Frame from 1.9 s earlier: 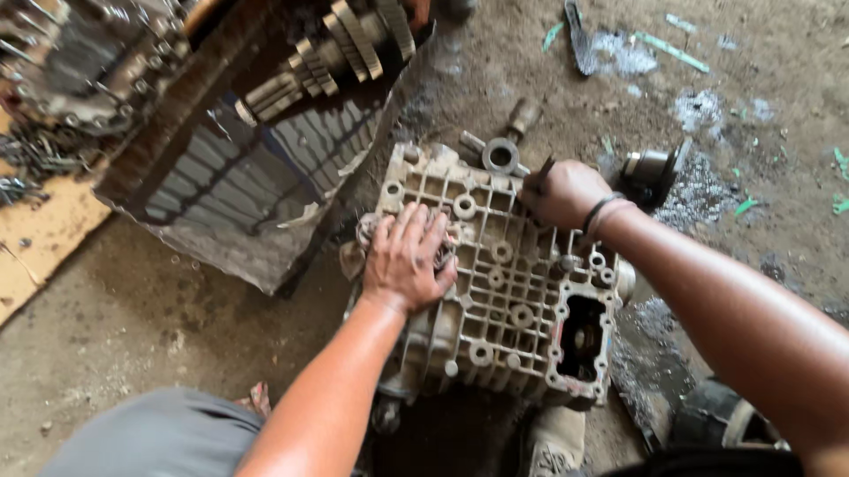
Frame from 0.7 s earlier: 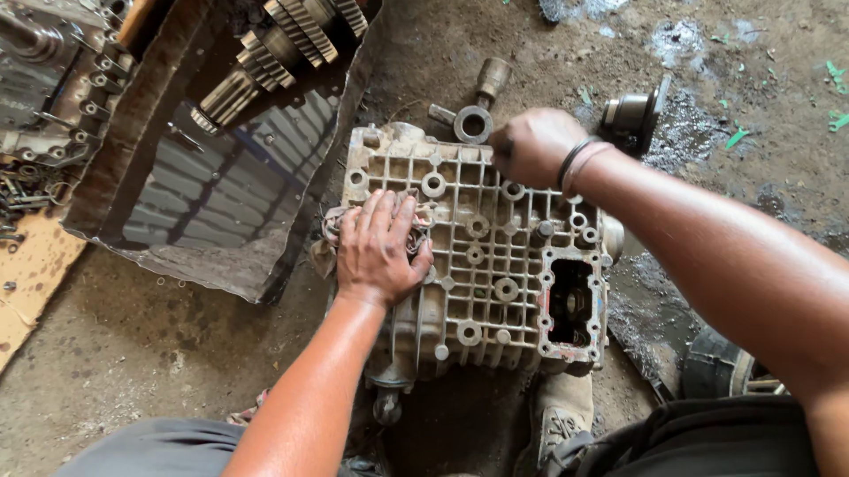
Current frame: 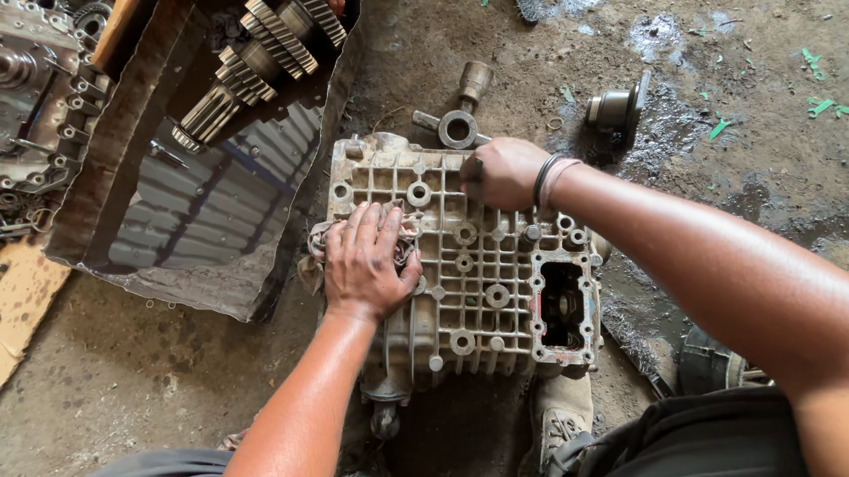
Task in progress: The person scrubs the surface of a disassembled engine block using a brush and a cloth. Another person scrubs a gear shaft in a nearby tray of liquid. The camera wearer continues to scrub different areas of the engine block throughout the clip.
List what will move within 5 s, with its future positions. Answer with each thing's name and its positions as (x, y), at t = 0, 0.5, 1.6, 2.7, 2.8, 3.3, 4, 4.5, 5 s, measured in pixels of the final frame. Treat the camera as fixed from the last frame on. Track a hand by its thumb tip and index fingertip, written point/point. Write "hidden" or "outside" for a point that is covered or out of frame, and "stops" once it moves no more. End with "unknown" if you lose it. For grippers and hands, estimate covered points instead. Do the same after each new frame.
thin dark scrubbing tool: (475, 172) (475, 155) (477, 159) (477, 157) (471, 147) (475, 156) (475, 173) (469, 162) (460, 162)
right hand: (471, 179)/(475, 176) (466, 173)/(473, 172) (468, 176)/(477, 179) (463, 174)/(477, 179) (460, 167)/(477, 171) (462, 173)/(481, 173) (456, 191)/(459, 187) (449, 181)/(453, 175) (450, 172)/(457, 173)

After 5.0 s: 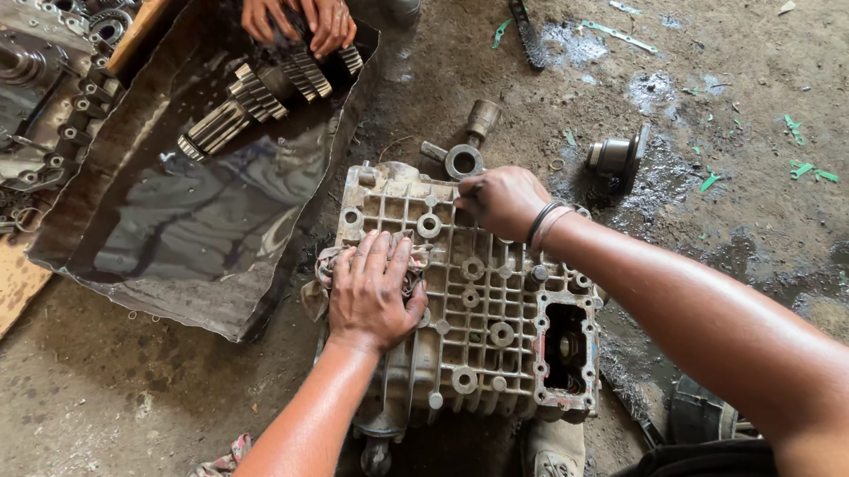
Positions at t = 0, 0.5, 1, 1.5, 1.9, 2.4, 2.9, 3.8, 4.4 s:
thin dark scrubbing tool: (471, 193) (484, 196) (486, 212) (480, 206) (479, 203) (482, 203) (482, 214) (485, 207) (491, 191)
right hand: (461, 203)/(467, 203) (464, 210)/(474, 212) (472, 215)/(491, 222) (471, 211)/(477, 214) (473, 211)/(478, 212) (475, 207)/(489, 210) (475, 218)/(490, 217) (469, 211)/(483, 213) (474, 196)/(486, 204)

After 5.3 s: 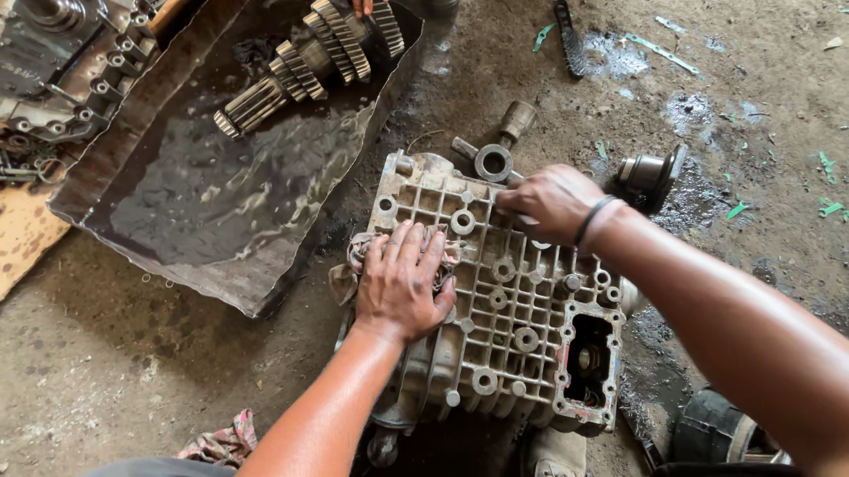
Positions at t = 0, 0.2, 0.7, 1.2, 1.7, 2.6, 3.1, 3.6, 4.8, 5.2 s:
thin dark scrubbing tool: (512, 212) (522, 219) (516, 203) (508, 203) (502, 195) (535, 173) (529, 184) (526, 206) (531, 195) (526, 211)
right hand: (515, 207)/(513, 206) (510, 213)/(517, 216) (505, 215)/(518, 218) (507, 212)/(511, 217) (504, 202)/(522, 208) (509, 204)/(510, 206) (504, 210)/(513, 208) (500, 219)/(510, 217) (505, 212)/(510, 213) (512, 211)/(527, 217)

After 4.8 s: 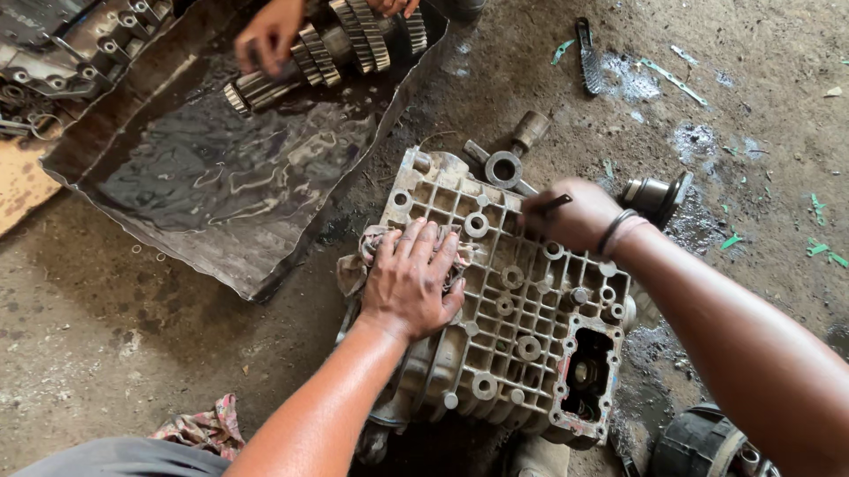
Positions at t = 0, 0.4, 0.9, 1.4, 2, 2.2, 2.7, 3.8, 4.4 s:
right hand: (520, 220)/(524, 221) (527, 219)/(541, 226) (510, 213)/(521, 218) (515, 210)/(517, 214) (516, 217)/(524, 221) (524, 223)/(527, 226) (528, 211)/(514, 205) (525, 226)/(514, 219) (513, 217)/(519, 223)

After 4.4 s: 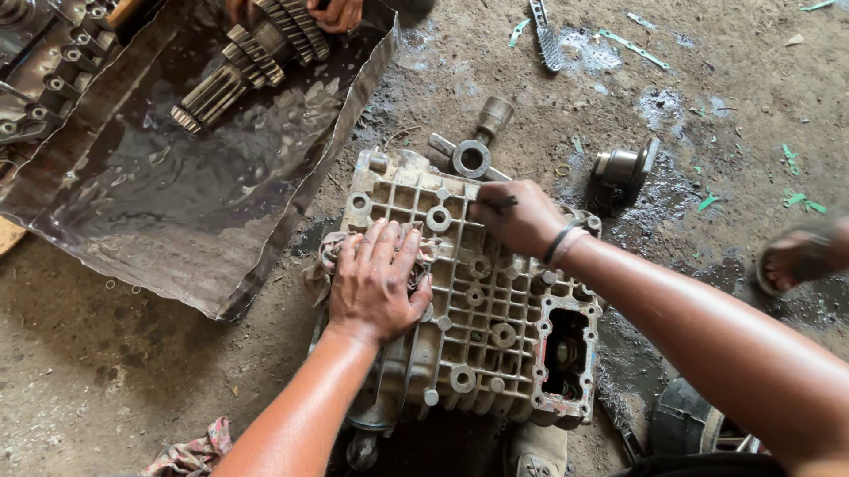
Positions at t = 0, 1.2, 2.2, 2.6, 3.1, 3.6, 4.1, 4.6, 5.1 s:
thin dark scrubbing tool: (495, 203) (489, 217) (489, 190) (493, 168) (496, 161) (478, 185) (490, 200) stops
right hand: (474, 207)/(481, 212) (475, 217)/(482, 219) (485, 199)/(500, 207) (478, 194)/(487, 200) (470, 192)/(478, 207) (477, 205)/(486, 214) (479, 207)/(490, 210) (473, 212)/(484, 217) (489, 203)/(499, 211)

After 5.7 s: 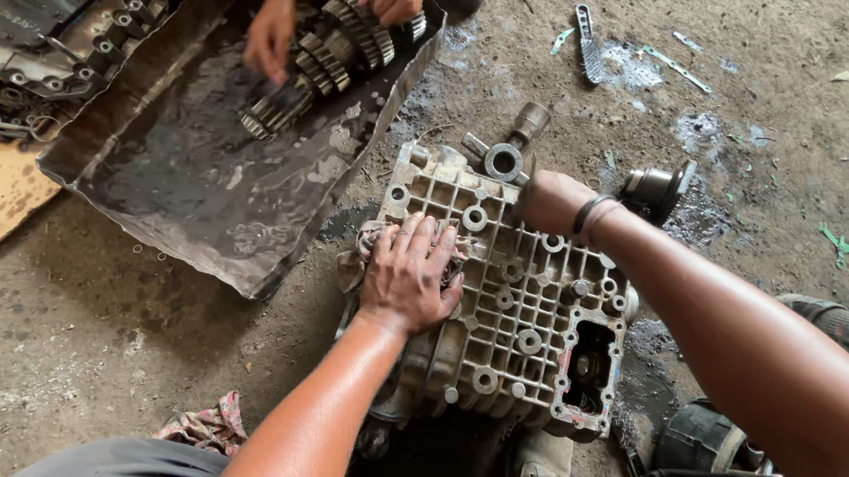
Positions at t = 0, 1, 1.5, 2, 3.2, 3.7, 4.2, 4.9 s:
thin dark scrubbing tool: (527, 188) (545, 194) (541, 192) (529, 197) (531, 192) (540, 182) (547, 187) (549, 215)
right hand: (512, 204)/(527, 211) (519, 214)/(518, 210) (521, 207)/(536, 218) (520, 203)/(529, 216) (510, 198)/(515, 199) (509, 199)/(517, 199) (522, 199)/(522, 199) (518, 210)/(537, 226)

